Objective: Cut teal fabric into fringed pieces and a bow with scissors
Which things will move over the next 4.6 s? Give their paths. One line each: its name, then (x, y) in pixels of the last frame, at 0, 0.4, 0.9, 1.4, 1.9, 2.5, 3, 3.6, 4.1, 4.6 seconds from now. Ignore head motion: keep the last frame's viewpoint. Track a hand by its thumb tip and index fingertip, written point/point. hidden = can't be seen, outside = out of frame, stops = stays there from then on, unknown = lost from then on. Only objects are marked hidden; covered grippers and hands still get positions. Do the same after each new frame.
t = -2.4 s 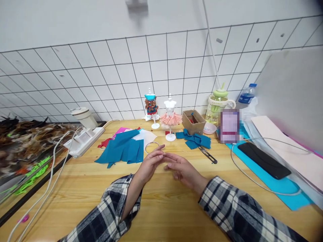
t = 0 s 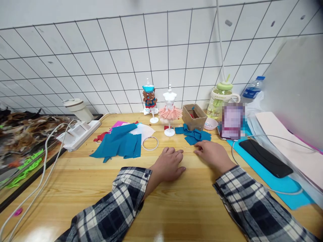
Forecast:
thin white tape roll: (150, 143) (150, 143) (150, 143) (150, 143) (152, 139) (162, 146) (162, 150) (161, 155) stops
left hand: (185, 170)/(184, 161) (185, 170)/(183, 162) (184, 170)/(180, 162) (184, 170)/(179, 163) (160, 152)/(161, 147) (158, 157)/(161, 158) (164, 163)/(167, 165) (167, 167)/(165, 169) (167, 165)/(164, 168) (167, 169)/(166, 169)
right hand: (197, 150)/(196, 148) (192, 152)/(187, 153) (192, 152)/(186, 151) (191, 152)/(184, 150) (192, 151)/(184, 146) (177, 154)/(175, 144) (167, 161)/(168, 145) (167, 162)/(166, 156) stops

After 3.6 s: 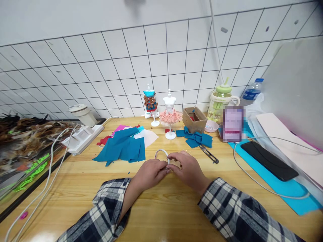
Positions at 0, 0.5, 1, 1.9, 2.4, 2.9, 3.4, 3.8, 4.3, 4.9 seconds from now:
thin white tape roll: (162, 157) (160, 158) (162, 158) (162, 157) (161, 159) (161, 160) (159, 161) (159, 161) (159, 160) (159, 164)
left hand: (169, 170)/(166, 171) (168, 168)/(166, 170) (169, 172)/(167, 171) (168, 169)/(166, 172) (166, 169)/(172, 171) (170, 174)/(172, 169) (169, 175)/(165, 175) (169, 174)/(164, 176) (166, 171)/(161, 177) (162, 166)/(153, 176)
right hand: (168, 165)/(168, 159) (170, 166)/(168, 161) (170, 164)/(167, 160) (171, 165)/(167, 161) (170, 168)/(166, 154) (170, 168)/(164, 163) (171, 169)/(165, 162) (170, 170)/(171, 169) (174, 161)/(171, 161) (177, 161)/(176, 164)

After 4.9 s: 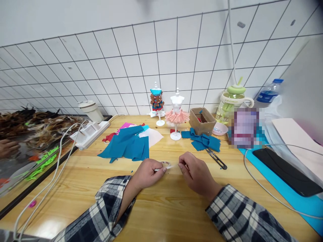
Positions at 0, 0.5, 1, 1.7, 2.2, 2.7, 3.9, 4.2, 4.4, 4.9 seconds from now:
thin white tape roll: (163, 166) (162, 158) (147, 146) stops
short white tape strip: (174, 166) (172, 173) (173, 166) (174, 165) (174, 159) (171, 153) (174, 155) (175, 161) (174, 161) (171, 158)
left hand: (165, 168)/(156, 177) (163, 162)/(158, 170) (154, 150)/(152, 146) (172, 167)/(171, 172) (171, 160)/(172, 166) (165, 159)/(175, 154) (177, 177)/(180, 158) (175, 167)/(181, 166) (173, 165)/(177, 168) (162, 166)/(174, 164)
right hand: (181, 164)/(180, 167) (178, 167)/(176, 170) (179, 165)/(180, 167) (181, 162)/(180, 164) (187, 154)/(185, 155) (178, 162)/(175, 157) (180, 161)/(177, 161) (177, 163)/(176, 165) (176, 165)/(173, 167) (177, 165)/(171, 162)

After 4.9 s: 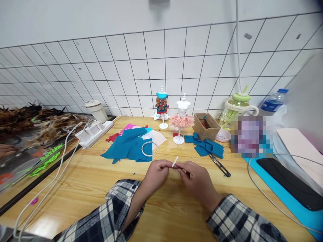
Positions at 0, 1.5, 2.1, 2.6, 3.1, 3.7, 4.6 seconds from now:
short white tape strip: (175, 161) (176, 166) (176, 165) (176, 165) (177, 164) (177, 169) (183, 163)
left hand: (166, 170)/(177, 168) (174, 170)/(181, 173) (172, 170)/(177, 174) (170, 173)/(182, 171) (174, 171)/(183, 172) (175, 172)/(182, 173) (177, 175)/(182, 176)
right hand: (180, 170)/(174, 166) (180, 168)/(176, 166) (179, 171)/(173, 170) (179, 170)/(176, 169) (178, 171)/(175, 171) (180, 170)/(178, 171) (190, 161)/(189, 163)

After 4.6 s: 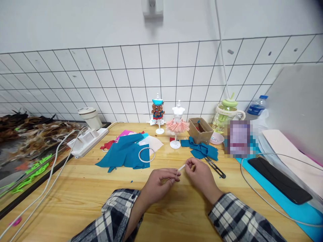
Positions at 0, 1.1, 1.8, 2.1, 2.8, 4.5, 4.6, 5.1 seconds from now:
short white tape strip: (182, 167) (213, 137) hidden hidden hidden hidden hidden hidden
left hand: (176, 180)/(182, 181) (174, 170)/(178, 170) (178, 181)/(180, 186) (176, 179)/(180, 183) (179, 186)/(185, 170) unknown
right hand: (188, 166)/(187, 167) (210, 137)/(209, 126) (180, 177)/(174, 176) (181, 175)/(179, 178) (199, 167)/(196, 170) (170, 172)/(170, 174) (174, 152)/(173, 155) (209, 126)/(206, 126)

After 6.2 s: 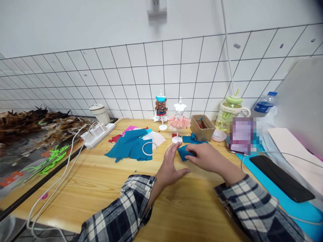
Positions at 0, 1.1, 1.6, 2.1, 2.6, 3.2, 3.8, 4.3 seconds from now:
fringed teal fabric strip: (186, 152) (168, 162) (175, 154) (179, 152) (176, 166) (170, 162) (168, 158) (169, 156)
left hand: (187, 169)/(178, 143) (163, 145)/(167, 142) (169, 160)/(173, 160) (169, 158)/(168, 157) (172, 169)/(170, 170) (169, 166)/(172, 160) (170, 173)/(170, 176) (170, 173)/(169, 177)
right hand: (188, 156)/(189, 157) (172, 182)/(167, 179) (184, 161)/(179, 161) (192, 155)/(189, 155) (188, 165)/(185, 165) (178, 168)/(176, 170) (177, 176)/(176, 176) (177, 174)/(178, 176)

